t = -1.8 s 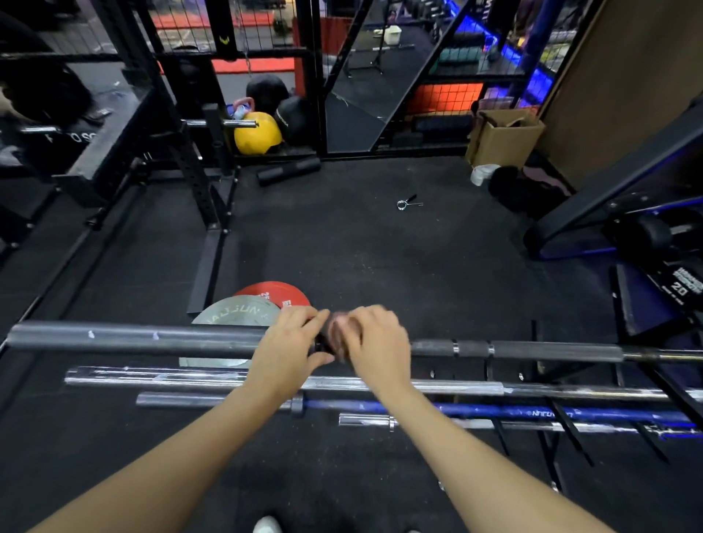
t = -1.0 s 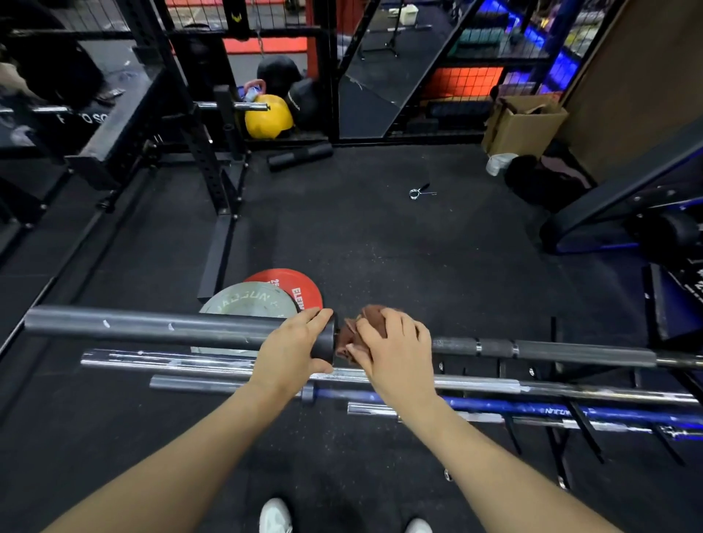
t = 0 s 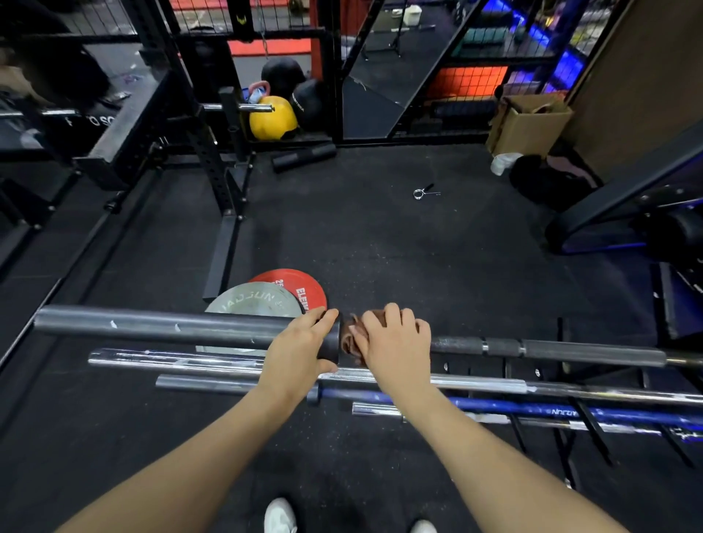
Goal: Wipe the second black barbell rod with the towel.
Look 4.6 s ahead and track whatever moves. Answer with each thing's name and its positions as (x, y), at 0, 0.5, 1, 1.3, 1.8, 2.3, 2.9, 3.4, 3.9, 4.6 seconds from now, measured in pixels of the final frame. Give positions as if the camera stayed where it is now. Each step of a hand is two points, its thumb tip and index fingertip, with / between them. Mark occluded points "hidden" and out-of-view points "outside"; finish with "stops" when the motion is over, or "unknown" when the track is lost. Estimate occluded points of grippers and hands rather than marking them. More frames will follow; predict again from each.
brown towel: (358, 335) (355, 335) (356, 333) (367, 316) (449, 321) (451, 316) (436, 347) (432, 343) (425, 337) (401, 342)
left hand: (339, 363)/(336, 301) (339, 358)/(337, 298) (339, 357)/(336, 296) (340, 358)/(336, 298) (430, 323)/(424, 301) (439, 326)/(435, 315) (396, 335)/(394, 313) (383, 335)/(382, 320) (381, 340)/(381, 321) (370, 368)/(373, 347)
right hand: (365, 329)/(377, 333) (364, 320)/(378, 331) (363, 307)/(376, 320) (372, 279)/(381, 294) (484, 248)/(453, 281) (496, 294)/(494, 292) (435, 350)/(435, 328) (425, 301)/(429, 316) (427, 308)/(432, 319) (404, 314)/(411, 330)

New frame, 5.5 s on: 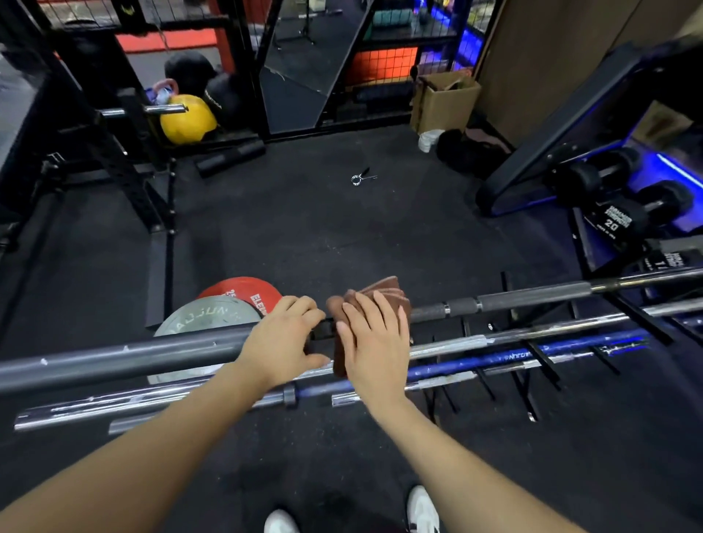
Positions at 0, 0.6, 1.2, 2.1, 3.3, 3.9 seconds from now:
brown towel: (371, 311) (367, 309) (360, 320) (351, 314) (346, 317) (341, 325)
left hand: (332, 350)/(327, 312) (330, 353)/(331, 318) (326, 350)/(326, 320) (298, 364)/(306, 295) (300, 371)/(304, 307) (298, 374)/(303, 304)
right hand: (346, 319)/(348, 307) (345, 318)/(349, 320) (338, 298)/(343, 316) (339, 334)/(338, 312) (328, 316)/(331, 314) (337, 310)/(344, 317)

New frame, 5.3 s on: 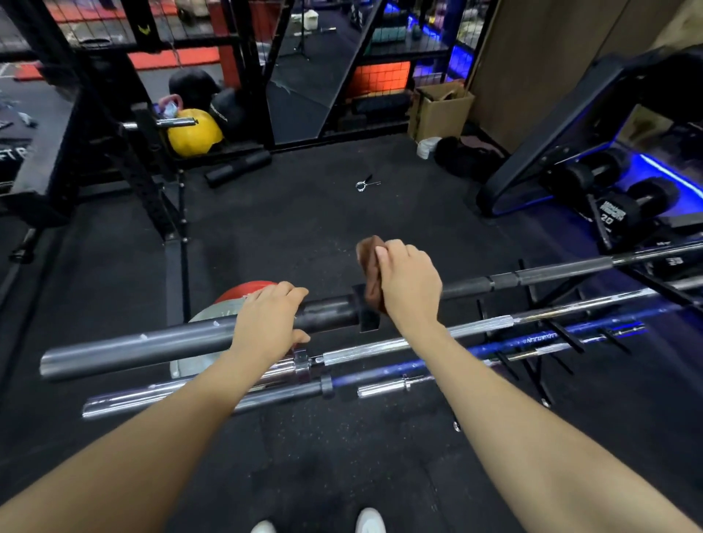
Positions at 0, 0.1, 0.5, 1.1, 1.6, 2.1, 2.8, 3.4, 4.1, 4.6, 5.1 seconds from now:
brown towel: (372, 273) (344, 275) (325, 301) (285, 317) (294, 310) (301, 309) (247, 321) (287, 321) (309, 311) (297, 315) (161, 327)
left hand: (312, 331)/(308, 284) (306, 332)/(302, 286) (281, 337)/(278, 308) (278, 335)/(265, 319) (237, 344)/(239, 308) (239, 341)/(243, 308) (206, 342)/(211, 308) (196, 340)/(200, 309) (173, 340)/(184, 315) (162, 340)/(170, 309) (110, 357)/(89, 329)
right hand: (382, 245)/(389, 255) (350, 254)/(357, 253) (314, 304)/(325, 287) (279, 308)/(285, 294) (285, 304)/(295, 296) (292, 303)/(301, 292) (245, 323)/(250, 302) (285, 319)/(285, 293) (309, 307)/(316, 286) (295, 312)/(298, 287) (150, 343)/(158, 323)

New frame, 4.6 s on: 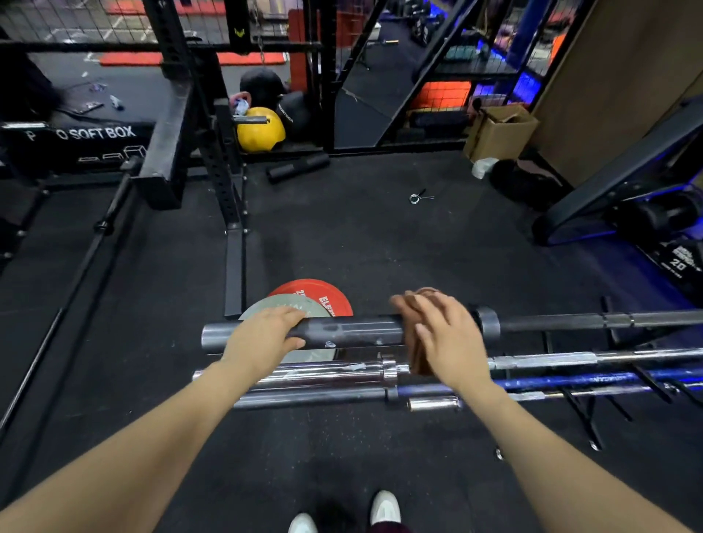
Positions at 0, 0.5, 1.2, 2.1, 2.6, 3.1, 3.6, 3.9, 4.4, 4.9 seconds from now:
brown towel: (418, 326) (298, 322) (295, 330) (306, 331) (425, 324) (438, 320) (386, 326) (317, 331) (234, 326) (257, 336)
left hand: (303, 333)/(306, 305) (256, 342)/(235, 314) (201, 334)/(202, 331) (214, 342)/(209, 332) (349, 350)/(350, 307) (356, 346)/(353, 306) (353, 334)/(347, 310) (250, 315)/(243, 298) (195, 338)/(202, 332) (201, 336)/(207, 329)
right hand: (420, 324)/(418, 300) (290, 335)/(293, 317) (291, 348)/(289, 315) (333, 362)/(299, 334) (429, 351)/(419, 320) (443, 330)/(442, 307) (382, 332)/(380, 312) (314, 340)/(313, 317) (232, 346)/(221, 317) (264, 357)/(249, 346)

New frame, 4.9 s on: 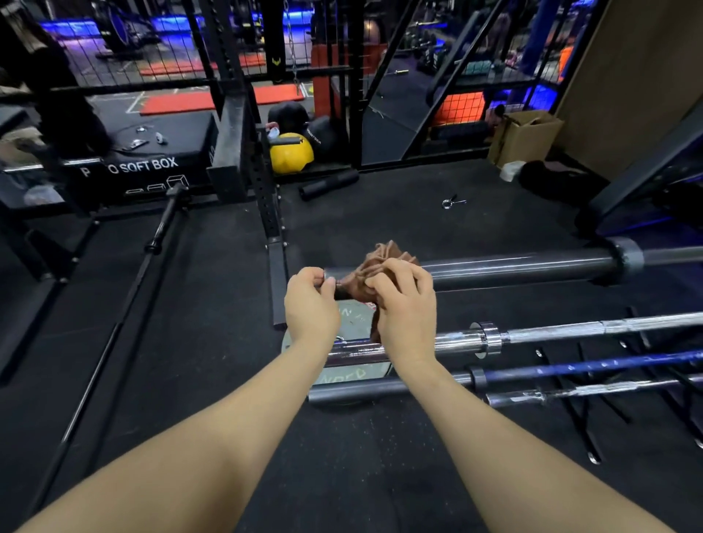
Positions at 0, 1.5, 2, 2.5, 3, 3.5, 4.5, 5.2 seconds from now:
brown towel: (377, 276) (489, 291) (380, 298) (404, 299) (384, 295) (543, 282) (470, 291) (338, 307)
left hand: (321, 277)/(323, 273) (433, 260)/(430, 240) (322, 276)/(319, 269) (321, 280)/(323, 278) (335, 254)/(332, 242) (487, 266)/(481, 239) (408, 248)/(410, 234) (314, 273)/(322, 265)
right hand: (383, 301)/(372, 284) (492, 276)/(501, 252) (380, 282)/(383, 256) (405, 282)/(407, 257) (385, 285)/(382, 253) (552, 269)/(556, 241) (476, 273)/(477, 250) (338, 285)/(339, 267)

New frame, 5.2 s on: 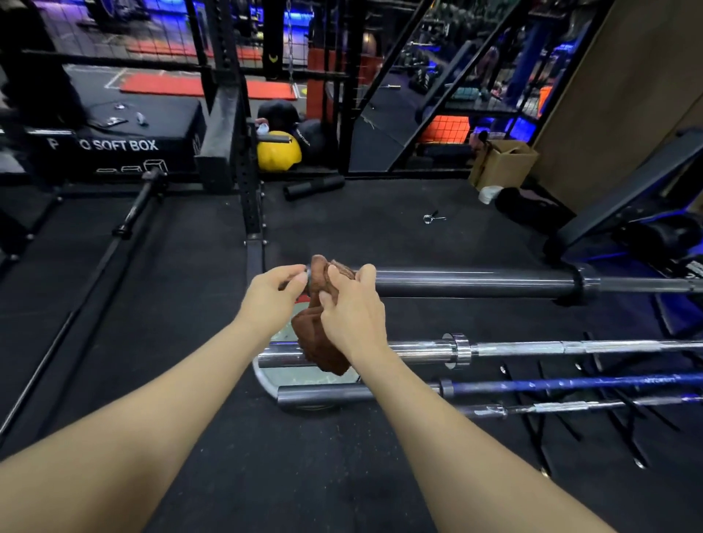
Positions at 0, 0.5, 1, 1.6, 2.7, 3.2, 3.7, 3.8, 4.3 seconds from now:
brown towel: (323, 311) (299, 290) (335, 273) (366, 270) (535, 272) (548, 264) (542, 269) (540, 267) (511, 267)
left hand: (302, 275)/(310, 267) (298, 271)/(301, 278) (329, 269)/(307, 235) (382, 298)/(365, 265) (551, 291)/(540, 266) (569, 281)/(548, 265) (556, 290)/(553, 267) (554, 289)/(552, 267) (518, 289)/(516, 271)
right hand: (325, 289)/(327, 271) (311, 260)/(307, 257) (396, 286)/(392, 264) (408, 279)/(398, 267) (580, 308)/(579, 259) (576, 309)/(574, 257) (576, 305)/(566, 257) (574, 307)/(565, 258) (582, 306)/(572, 268)

